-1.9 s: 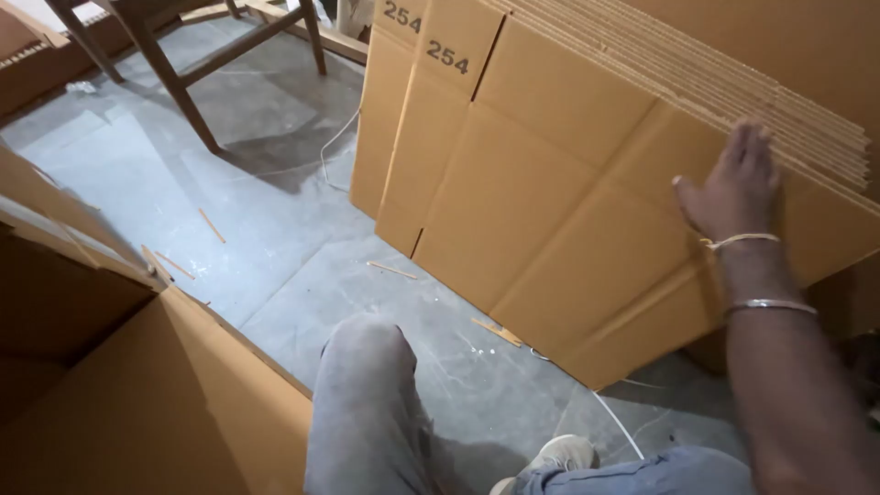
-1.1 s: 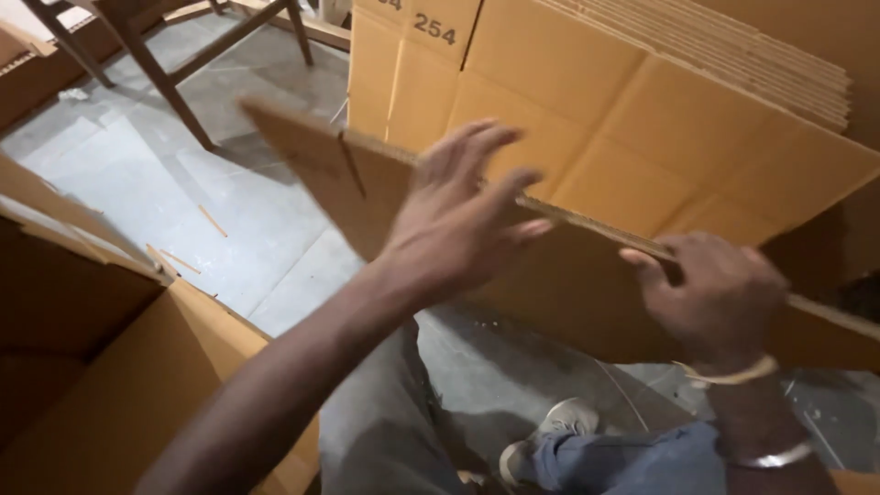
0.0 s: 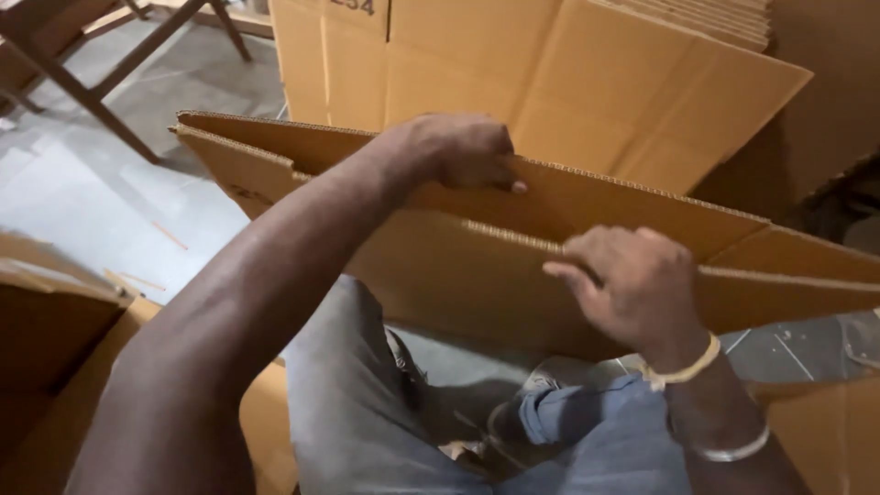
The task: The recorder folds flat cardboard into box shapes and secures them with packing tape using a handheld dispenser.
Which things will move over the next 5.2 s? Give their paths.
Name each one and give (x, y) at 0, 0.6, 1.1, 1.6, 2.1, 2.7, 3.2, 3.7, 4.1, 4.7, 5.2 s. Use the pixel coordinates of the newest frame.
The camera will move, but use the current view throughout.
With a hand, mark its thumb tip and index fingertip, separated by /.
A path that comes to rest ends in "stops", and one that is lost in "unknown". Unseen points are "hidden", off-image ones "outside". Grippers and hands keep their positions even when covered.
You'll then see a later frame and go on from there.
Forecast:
brown cardboard box marked 254: (509, 261) (564, 234) (527, 233) (498, 238) (488, 236) (485, 242) (470, 234) (501, 230) (503, 233) (496, 233) (499, 249)
left hand: (521, 191)/(490, 175) (517, 177)/(497, 166) (590, 185)/(569, 168) (581, 168)/(566, 163) (575, 145)/(555, 141) (585, 157)/(553, 151) (302, 126)/(250, 101) (427, 274)/(398, 268) (388, 145)/(353, 182) (313, 177)/(304, 174) (320, 195)/(312, 189)
right hand: (545, 265)/(573, 249) (443, 253)/(454, 222) (348, 306)/(338, 269) (747, 300)/(768, 249) (779, 306)/(811, 264) (683, 304)/(704, 313) (599, 295)/(596, 272) (575, 337)/(596, 309) (549, 264)/(591, 261) (552, 199)/(564, 202) (678, 245)/(708, 255)

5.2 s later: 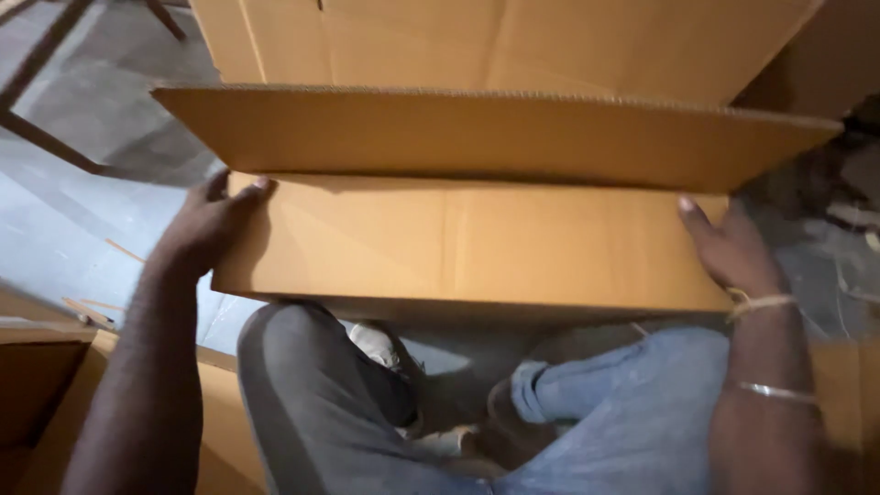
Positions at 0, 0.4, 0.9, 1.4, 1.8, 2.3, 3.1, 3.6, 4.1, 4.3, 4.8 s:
brown cardboard box marked 254: (481, 227) (472, 230) (463, 241) (468, 253) (484, 245) (482, 236) (487, 245) (487, 241) (482, 244) (496, 246) (483, 236)
left hand: (265, 188)/(259, 179) (264, 194)/(252, 182) (258, 199)/(250, 183) (258, 209)/(253, 181) (202, 239)/(192, 161) (504, 319)/(551, 195) (504, 307)/(557, 209) (507, 328)/(559, 215) (620, 108)/(599, 119) (626, 112)/(602, 131) (611, 82)/(605, 96)
right hand: (680, 203)/(713, 210) (657, 196)/(736, 182) (612, 85)/(628, 90) (624, 211)/(612, 201) (587, 281)/(607, 215) (590, 279)/(619, 206) (667, 154)/(683, 123) (564, 247)/(598, 187) (586, 241)/(604, 203) (655, 313)/(644, 282) (707, 307)/(716, 272)

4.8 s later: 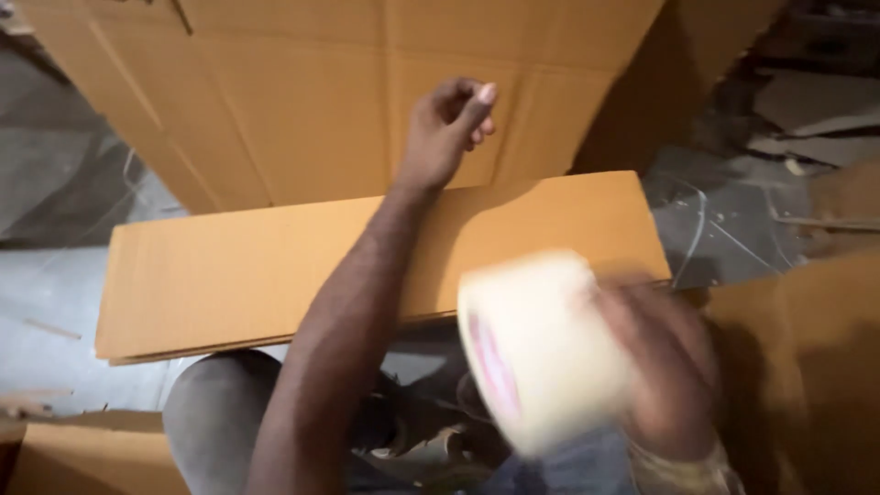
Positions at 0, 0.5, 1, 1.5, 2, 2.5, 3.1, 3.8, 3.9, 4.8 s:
brown cardboard box marked 254: (399, 261) (439, 275) (424, 268) (413, 266) (410, 267) (411, 269) (416, 270) (407, 274) (405, 273) (401, 280)
roll of clear packing tape: (543, 351) (563, 220) (601, 343) (577, 309) (576, 311) (571, 317) (574, 326) (577, 324) (575, 321) (514, 358)
left hand: (492, 91)/(494, 103) (562, 157)/(560, 164) (536, 142)/(523, 152) (525, 169)/(501, 156) (512, 176)/(493, 151) (554, 165)/(532, 176) (559, 180)/(520, 201) (502, 273)/(498, 194) (474, 339)/(492, 206) (462, 321)/(484, 196)
right hand: (601, 311)/(599, 277) (574, 195)/(596, 143) (630, 345)/(642, 289) (606, 300)/(614, 261) (602, 303)/(617, 265) (599, 311)/(620, 275) (598, 321)/(616, 284) (605, 314)/(610, 259) (605, 309)/(602, 253) (544, 337)/(536, 329)

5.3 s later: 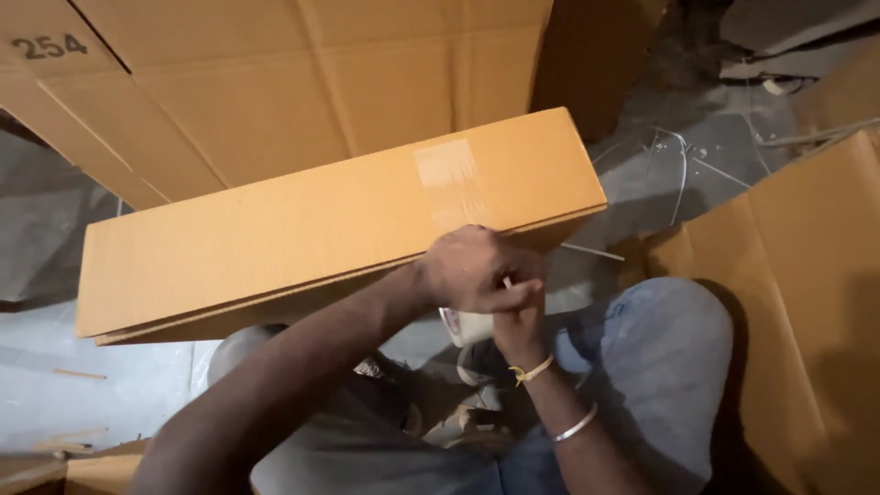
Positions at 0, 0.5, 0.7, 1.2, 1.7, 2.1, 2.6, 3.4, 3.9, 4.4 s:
brown cardboard box marked 254: (351, 237) (351, 237) (351, 237) (351, 237) (337, 240) (345, 230) (344, 237) (480, 198) (442, 199) (442, 199)
roll of clear packing tape: (467, 325) (474, 332) (477, 338) (474, 394) (494, 299) (469, 269) (497, 295) (553, 261) (402, 350) (366, 338)
left hand: (527, 285)/(526, 268) (492, 280)/(486, 274) (494, 280)/(482, 279) (488, 268)/(484, 269) (441, 201)/(439, 166) (457, 186)/(430, 130) (301, 175)/(269, 152) (273, 241)/(217, 228) (373, 271)/(376, 276) (316, 156)/(306, 164)
right hand: (494, 278)/(503, 261) (493, 287)/(498, 266) (491, 289)/(489, 285) (472, 352)/(464, 350) (523, 301)/(525, 271) (477, 264)/(509, 251) (503, 283)/(525, 277) (575, 270)/(593, 236) (417, 345)/(434, 262) (376, 318)/(373, 277)

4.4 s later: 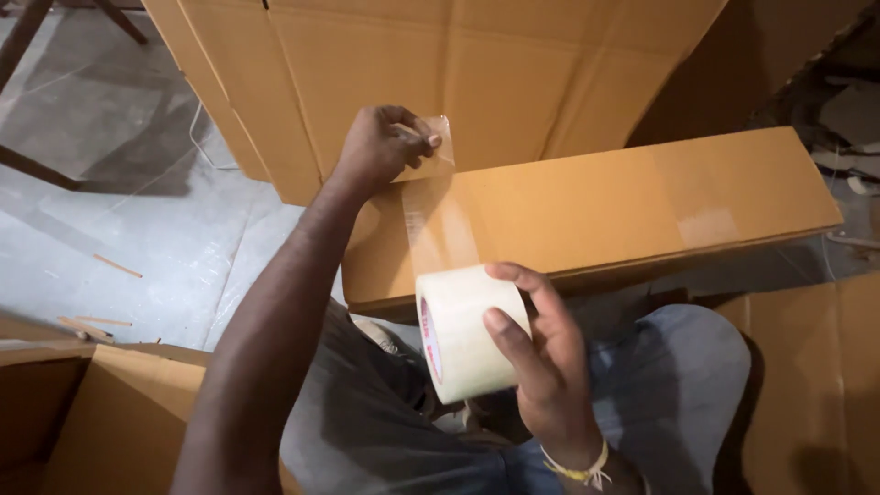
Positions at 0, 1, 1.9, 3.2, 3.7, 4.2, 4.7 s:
roll of clear packing tape: (473, 331) (453, 323) (439, 324) (445, 301) (436, 326) (430, 344) (566, 241)
left hand: (441, 137)/(426, 141) (459, 144)/(445, 163) (407, 286)/(391, 176) (447, 252)/(438, 154) (463, 306)/(469, 295) (449, 289)/(440, 285) (448, 284)/(440, 287)
right hand: (494, 317)/(490, 274) (447, 313)/(474, 306) (438, 304)/(449, 296) (442, 299)/(454, 299) (454, 311)/(469, 286) (444, 304)/(446, 309) (557, 211)/(547, 202)

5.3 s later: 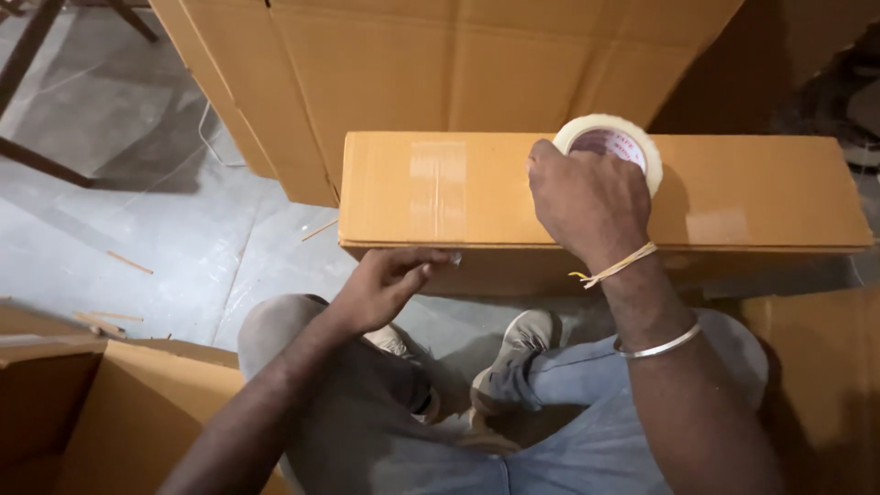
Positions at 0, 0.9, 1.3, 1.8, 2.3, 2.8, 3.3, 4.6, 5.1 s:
brown cardboard box marked 254: (591, 206) (606, 216) (604, 211) (595, 205) (624, 245) (614, 231) (601, 221) (305, 164) outside
roll of clear packing tape: (606, 158) (633, 170) (469, 349) (481, 311) (655, 313) (572, 314) (567, 313) (394, 326) (282, 344)
left hand: (432, 276)/(449, 269) (431, 165)/(419, 146) (480, 150)/(450, 139) (473, 164)/(437, 157) (505, 187)/(473, 193) (516, 219)/(470, 180) (546, 315)/(569, 180) unknown
right hand: (536, 166)/(549, 173) (548, 183)/(556, 184) (504, 347)/(515, 317) (523, 289)/(517, 277) (699, 303)/(701, 293) (604, 304)/(599, 296) (595, 296)/(591, 290) (444, 306)/(405, 274) (259, 314)/(248, 296)

